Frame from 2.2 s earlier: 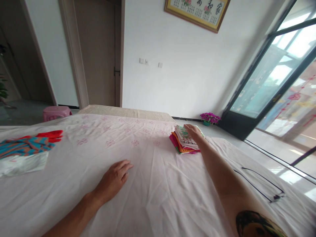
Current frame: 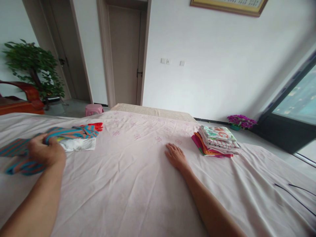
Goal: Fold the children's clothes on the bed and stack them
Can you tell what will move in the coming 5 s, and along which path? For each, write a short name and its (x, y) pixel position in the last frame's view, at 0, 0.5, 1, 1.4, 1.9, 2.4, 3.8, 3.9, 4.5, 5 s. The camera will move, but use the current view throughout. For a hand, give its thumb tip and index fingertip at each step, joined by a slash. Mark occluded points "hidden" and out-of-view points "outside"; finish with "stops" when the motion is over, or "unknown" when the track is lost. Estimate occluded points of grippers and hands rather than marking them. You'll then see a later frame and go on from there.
teal and brown striped T-shirt: (52, 142) (132, 156) (132, 155) (137, 161) (138, 161) (138, 161) (138, 161) (138, 161) (131, 158) (136, 159)
left hand: (56, 136)/(58, 132) (131, 141)/(132, 140) (121, 147)/(121, 148) (139, 149)/(139, 153) (140, 151)/(138, 149) (140, 152)/(138, 149) (137, 150)/(137, 150) (137, 151)/(137, 150) (113, 138)/(113, 135) (134, 150)/(132, 147)

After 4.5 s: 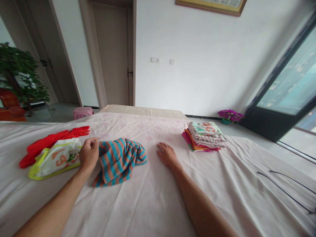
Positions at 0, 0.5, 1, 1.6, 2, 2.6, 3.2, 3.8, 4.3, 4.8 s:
teal and brown striped T-shirt: (118, 160) (124, 161) (124, 161) (122, 160) (117, 160) (118, 160) (119, 159) (123, 160) (126, 165) (127, 166)
left hand: (97, 141)/(98, 138) (121, 152)/(120, 149) (119, 151)/(119, 150) (115, 145)/(115, 146) (108, 142)/(108, 143) (110, 144)/(111, 145) (111, 143)/(112, 145) (118, 145)/(119, 146) (126, 149)/(130, 153) (127, 152)/(125, 156)

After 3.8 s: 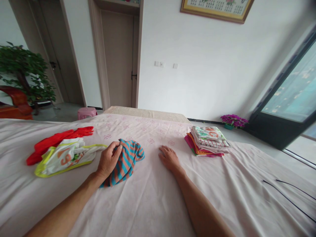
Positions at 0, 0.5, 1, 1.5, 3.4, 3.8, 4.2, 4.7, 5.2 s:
teal and brown striped T-shirt: (126, 161) (129, 167) (129, 168) (138, 176) (142, 164) (142, 164) (139, 170) (138, 173) (136, 172)
left hand: (121, 147)/(122, 147) (129, 151)/(133, 155) (130, 154)/(128, 157) (141, 160)/(144, 152) (120, 149)/(116, 143) (111, 144)/(109, 139) (142, 161)/(141, 147) (144, 161)/(143, 150) (141, 155)/(139, 150)
right hand: (161, 154)/(159, 149) (157, 156)/(153, 153) (147, 161)/(144, 156) (153, 152)/(149, 146) (178, 143)/(177, 141) (176, 143)/(174, 141) (156, 150)/(152, 143) (147, 156)/(144, 145) (144, 160)/(141, 148)

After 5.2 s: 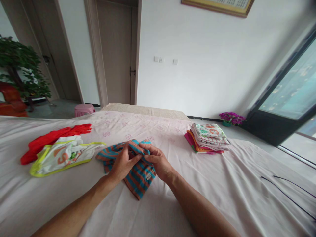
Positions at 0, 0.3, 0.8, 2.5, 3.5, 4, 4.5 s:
teal and brown striped T-shirt: (137, 170) (137, 169) (131, 156) (144, 156) (144, 155) (143, 157) (146, 159)
left hand: (142, 154)/(139, 148) (138, 148)/(137, 154) (106, 127)/(109, 129) (123, 140)/(121, 136) (109, 151)/(110, 149) (106, 168)/(106, 155) (107, 157)/(111, 151)
right hand: (145, 159)/(142, 146) (144, 158)/(142, 143) (157, 154)/(154, 151) (170, 139)/(171, 134) (174, 154)/(172, 151) (179, 161)/(179, 153) (182, 153)/(180, 149)

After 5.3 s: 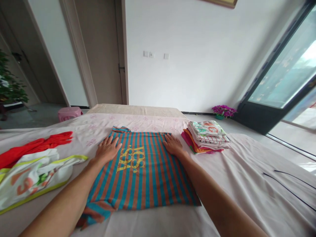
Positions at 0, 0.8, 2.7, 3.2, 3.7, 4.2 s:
left hand: (120, 145)/(117, 138) (123, 137)/(121, 132) (120, 161)/(119, 152) stops
right hand: (164, 141)/(166, 135) (159, 138)/(160, 133) (175, 146)/(174, 143) (176, 158)/(175, 149) (180, 167)/(179, 157) (157, 148)/(158, 141)

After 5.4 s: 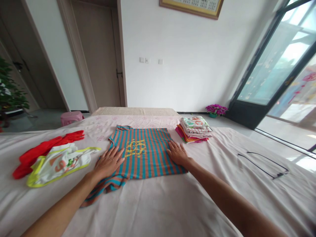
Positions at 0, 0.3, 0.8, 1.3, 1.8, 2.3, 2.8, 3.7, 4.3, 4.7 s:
teal and brown striped T-shirt: (142, 153) (142, 153) (142, 153) (139, 153) (140, 143) (141, 144) (140, 144) (141, 143) (141, 143) (144, 142)
left hand: (122, 159)/(123, 149) (117, 164)/(118, 153) (95, 181)/(102, 167) (88, 190)/(95, 183) (110, 137)/(111, 138) unknown
right hand: (168, 149)/(169, 142) (152, 160)/(151, 150) (168, 157)/(167, 149) (176, 170)/(174, 171) (170, 142)/(169, 142) (170, 144)/(169, 142) (169, 144)/(170, 142) (172, 144)/(172, 141) (142, 136)/(141, 135) (131, 136)/(130, 132)

